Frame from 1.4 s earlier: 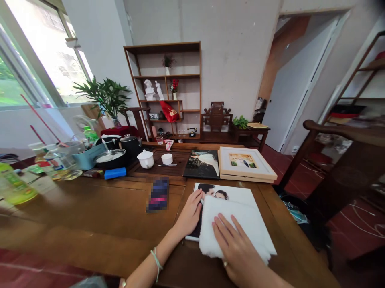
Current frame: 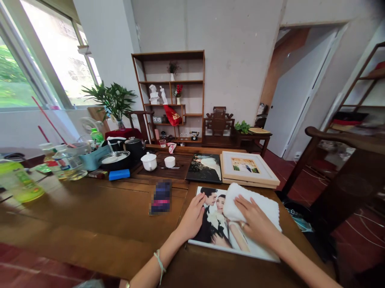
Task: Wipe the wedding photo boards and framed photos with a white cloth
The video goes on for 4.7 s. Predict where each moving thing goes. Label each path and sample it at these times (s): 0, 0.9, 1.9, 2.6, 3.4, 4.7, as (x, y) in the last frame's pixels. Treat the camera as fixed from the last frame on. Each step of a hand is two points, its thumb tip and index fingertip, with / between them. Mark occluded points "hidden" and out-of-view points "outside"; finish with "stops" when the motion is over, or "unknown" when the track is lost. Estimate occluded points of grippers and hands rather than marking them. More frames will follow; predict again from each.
white cloth: (251, 208) (249, 206) (214, 189) (225, 226) (227, 227) (242, 217)
right hand: (248, 223)/(231, 202) (238, 216)/(230, 199) (209, 194)/(207, 193) (217, 250)/(209, 231) (216, 252)/(207, 218) (237, 238)/(220, 211)

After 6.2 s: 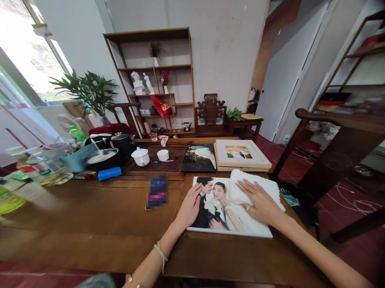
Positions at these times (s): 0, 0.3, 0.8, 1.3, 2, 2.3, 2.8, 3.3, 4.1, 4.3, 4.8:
white cloth: (255, 190) (255, 234) (245, 186) (231, 198) (224, 186) (207, 180) (234, 193) (230, 188) (233, 196) (237, 180) (234, 215)
right hand: (246, 203)/(235, 185) (256, 257)/(228, 224) (234, 198)/(226, 181) (221, 219)/(210, 196) (210, 187)/(213, 184) (194, 184)/(197, 182) (228, 210)/(215, 191) (223, 204)/(213, 186) (231, 214)/(216, 195) (229, 193)/(220, 179) (238, 239)/(215, 213)

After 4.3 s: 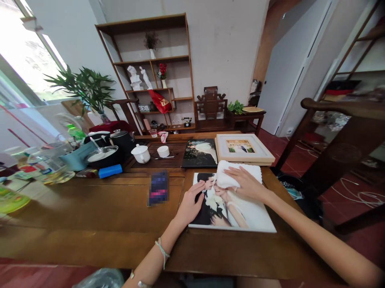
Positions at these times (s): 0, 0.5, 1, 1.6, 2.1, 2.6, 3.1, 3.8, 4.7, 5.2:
white cloth: (239, 175) (236, 211) (255, 201) (251, 179) (259, 226) (248, 176) (251, 217) (229, 198) (248, 201) (226, 221)
right hand: (231, 188)/(222, 174) (241, 235)/(217, 209) (248, 218)/(230, 194) (243, 191)/(235, 175) (264, 251)/(235, 219) (239, 187)/(231, 171) (251, 240)/(228, 213) (225, 219)/(211, 197) (227, 210)/(231, 200) (206, 242)/(203, 213)

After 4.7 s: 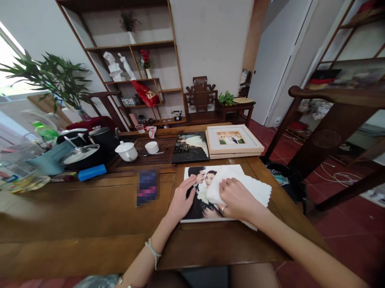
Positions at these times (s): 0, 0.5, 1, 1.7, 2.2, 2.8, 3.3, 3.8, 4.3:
white cloth: (238, 192) (217, 213) (221, 195) (226, 191) (203, 172) (222, 167) (222, 211) (225, 172) (226, 193)
right hand: (219, 202)/(222, 193) (198, 237)/(194, 208) (205, 211)/(201, 191) (206, 198)/(209, 191) (187, 171)/(195, 175) (218, 176)/(207, 168) (231, 234)/(204, 212) (222, 187)/(208, 173) (227, 213)/(207, 193)

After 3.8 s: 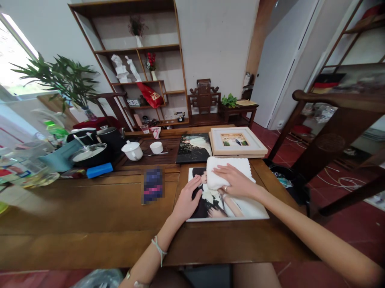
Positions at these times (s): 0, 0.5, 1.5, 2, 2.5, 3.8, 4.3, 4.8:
white cloth: (229, 173) (230, 193) (238, 176) (244, 191) (237, 181) (232, 184) (231, 191) (228, 206)
right hand: (226, 188)/(212, 174) (231, 213)/(211, 193) (235, 193)/(219, 177) (243, 210)/(225, 190) (234, 194)/(220, 179) (219, 203)/(212, 180) (224, 209)/(210, 186) (219, 224)/(205, 197)

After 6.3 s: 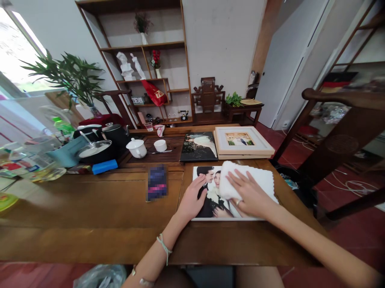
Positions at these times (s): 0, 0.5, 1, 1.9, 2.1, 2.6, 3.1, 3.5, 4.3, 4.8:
white cloth: (247, 183) (239, 189) (231, 184) (221, 168) (232, 166) (233, 193) (233, 188) (237, 205) (237, 209) (247, 175)
right hand: (237, 198)/(225, 178) (235, 207)/(219, 187) (222, 196)/(212, 179) (214, 172)/(211, 175) (225, 176)/(217, 170) (229, 213)/(214, 193) (229, 207)/(212, 186) (239, 226)/(215, 202) (246, 235)/(218, 210) (242, 188)/(230, 173)

